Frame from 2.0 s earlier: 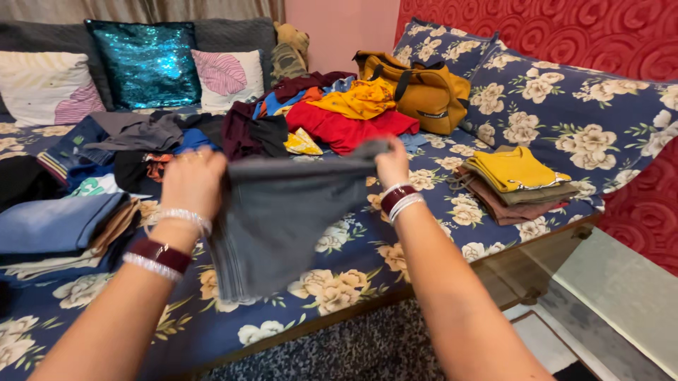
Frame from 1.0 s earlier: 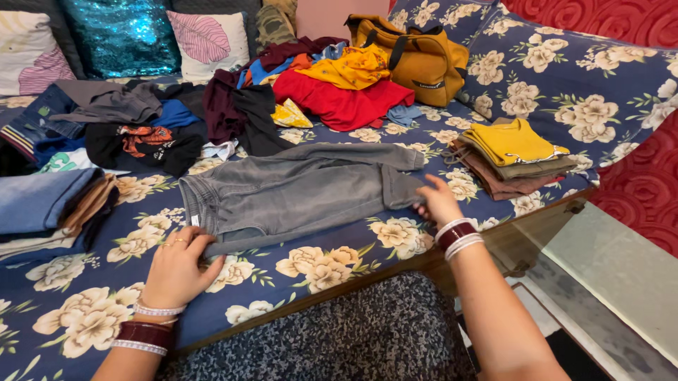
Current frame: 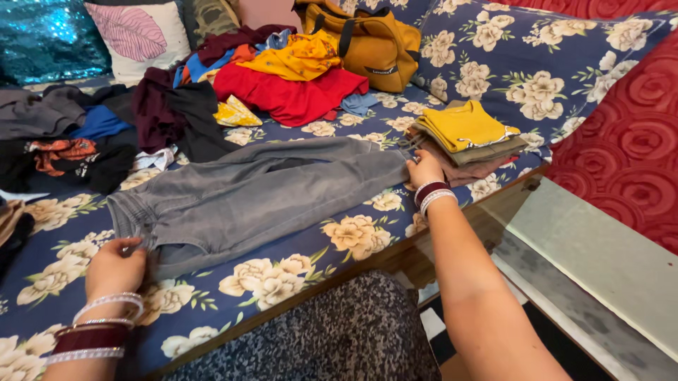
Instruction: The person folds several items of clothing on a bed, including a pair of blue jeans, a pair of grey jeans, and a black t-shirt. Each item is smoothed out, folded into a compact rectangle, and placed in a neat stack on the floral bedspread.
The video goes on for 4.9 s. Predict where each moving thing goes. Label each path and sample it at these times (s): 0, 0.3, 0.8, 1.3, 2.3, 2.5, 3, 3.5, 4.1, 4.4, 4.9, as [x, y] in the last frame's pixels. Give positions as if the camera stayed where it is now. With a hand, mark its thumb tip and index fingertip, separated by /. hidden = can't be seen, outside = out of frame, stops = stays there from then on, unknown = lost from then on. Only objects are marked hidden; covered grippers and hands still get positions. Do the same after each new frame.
grey jeans: [254, 201] [261, 199] [254, 202] [243, 224] [239, 222] [239, 222] [239, 222] [239, 222] [239, 222] [245, 218] [231, 207]
left hand: [146, 250]/[136, 244] [150, 245]/[129, 259] [120, 242]/[121, 254] [116, 289]/[105, 306] [284, 233]/[277, 213] [284, 241]/[270, 216] [283, 238]/[264, 214] [244, 244]/[224, 221] [173, 226]/[158, 230] [164, 202]/[152, 198] [222, 194]/[213, 172]
right hand: [408, 162]/[416, 153] [408, 159]/[415, 153] [410, 144]/[410, 146] [424, 174]/[431, 182] [294, 231]/[291, 213] [288, 254]/[290, 222] [366, 200]/[374, 181] [307, 230]/[310, 200] [360, 182]/[358, 165] [356, 163]/[349, 150] [353, 92]/[361, 87]

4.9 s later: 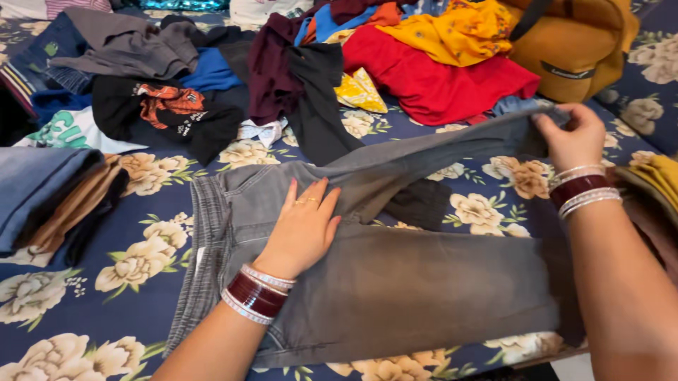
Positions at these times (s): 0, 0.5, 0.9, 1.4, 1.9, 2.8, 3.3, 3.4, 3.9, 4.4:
grey jeans: [350, 249] [336, 226] [341, 223] [341, 231] [341, 231] [349, 238] [349, 232] [349, 232] [349, 232] [357, 229]
dark charcoal garment: [318, 103] [318, 103] [318, 103] [316, 96] [333, 75] stops
left hand: [337, 219]/[333, 188] [310, 204]/[291, 173] [314, 205]/[293, 172] [315, 207]/[294, 174] [315, 208]/[294, 175] [312, 207]/[293, 176] [317, 212]/[291, 172] [317, 214]/[291, 171] [318, 213]/[291, 169] [268, 186]/[262, 162]
right hand: [536, 118]/[551, 113] [525, 72]/[547, 62] [483, 106]/[488, 99] [339, 127]/[348, 120] [386, 80]/[399, 56] [523, 124]/[535, 125] [371, 156]/[373, 134] [314, 197]/[311, 162] [447, 146]/[456, 126] [467, 135]/[459, 122]

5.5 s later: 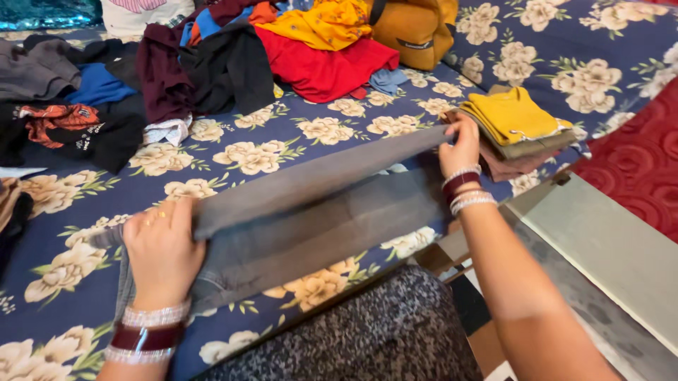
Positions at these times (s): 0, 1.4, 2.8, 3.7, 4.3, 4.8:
grey jeans: [302, 217] [314, 232] [251, 248] [245, 253] [317, 242] [303, 240]
left hand: [197, 230]/[196, 208] [246, 257]/[252, 241] [345, 261]/[335, 247] [214, 262]/[214, 255] [250, 229]/[240, 228] [255, 224]/[237, 209]
right hand: [449, 142]/[451, 131] [486, 193]/[485, 197] [150, 374]/[140, 288] [323, 211]/[334, 210] [391, 207]/[398, 192] [350, 217]/[361, 188]

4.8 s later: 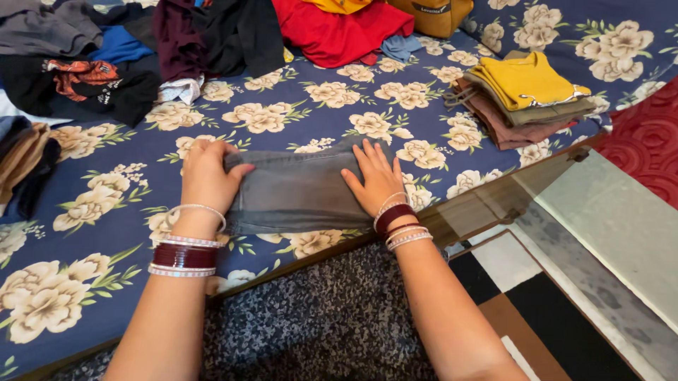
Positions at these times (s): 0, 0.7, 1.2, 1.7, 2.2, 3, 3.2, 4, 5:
grey jeans: [297, 190] [305, 185] [317, 182] [257, 173] [252, 180] [248, 180] [248, 180] [253, 183] [256, 177]
left hand: [251, 172]/[235, 157] [320, 193]/[305, 165] [308, 204]/[301, 170] [305, 217]/[301, 199] [309, 221]/[302, 202] [233, 169]/[233, 149] [230, 176]/[231, 159] [232, 170]/[203, 159] [231, 163]/[222, 181]
right hand: [344, 171]/[357, 144] [345, 172]/[357, 144] [383, 152]/[379, 155] [205, 183]/[226, 138] [212, 202]/[217, 153] [223, 192]/[231, 154] [235, 190]/[241, 158] [266, 180]/[282, 149] [318, 156]/[317, 143]

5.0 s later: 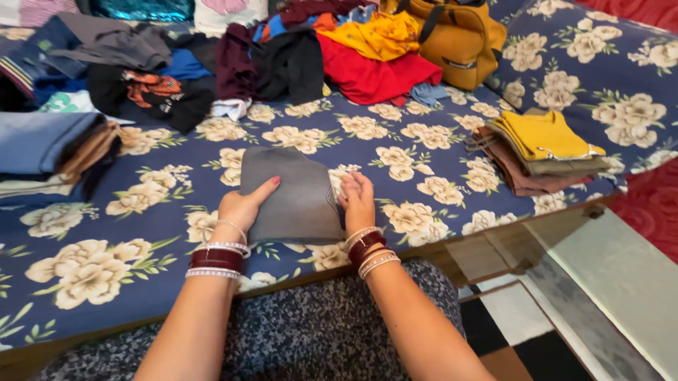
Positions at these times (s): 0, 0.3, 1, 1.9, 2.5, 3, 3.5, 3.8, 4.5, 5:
grey jeans: [291, 196] [225, 150] outside [41, 137] stops
black t-shirt with orange print: [151, 97] [151, 97] [151, 97] [151, 97] [155, 82] [172, 73] [195, 85] [265, 93] [279, 113] [282, 129]
left hand: [276, 179]/[262, 195] [206, 137]/[181, 151] outside [198, 172]/[189, 172] [198, 129]/[171, 121] [242, 124]/[235, 124] [314, 156]/[307, 156] [252, 115]/[241, 103] [237, 129]/[231, 125] [241, 128]/[243, 143]
right hand: [349, 183]/[349, 172] [307, 198]/[315, 177] [292, 197]/[301, 174] [279, 187]/[294, 160] [274, 154]/[287, 134] [298, 118]/[292, 121] [290, 136]/[285, 133] [346, 113]/[349, 105] [344, 126]/[350, 121] [359, 109]/[358, 113]

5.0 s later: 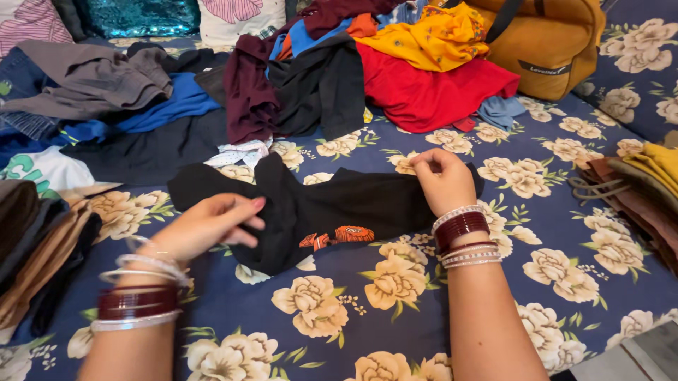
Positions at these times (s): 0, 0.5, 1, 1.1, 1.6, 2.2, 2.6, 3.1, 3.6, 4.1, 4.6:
black t-shirt with orange print: [318, 212] [311, 213] [303, 202] [306, 198] [321, 203] [392, 153] [478, 112] [471, 239] [477, 298] [493, 306] [470, 323]
left hand: [257, 206]/[259, 219] [270, 215]/[266, 213] [267, 219]/[268, 206] [238, 197]/[244, 186] [191, 191]/[210, 179] [276, 85]/[269, 72] [318, 83]/[306, 60] [306, 283]/[307, 256] [294, 362]/[296, 343] [306, 348]/[305, 334] [241, 318]/[254, 318]
right hand: [421, 162]/[418, 166] [426, 199]/[432, 182] [424, 185]/[431, 179] [430, 174]/[434, 166] [449, 144]/[450, 137] [548, 113]/[548, 106] outside [608, 334]/[614, 325] outside [429, 325]/[437, 294] outside

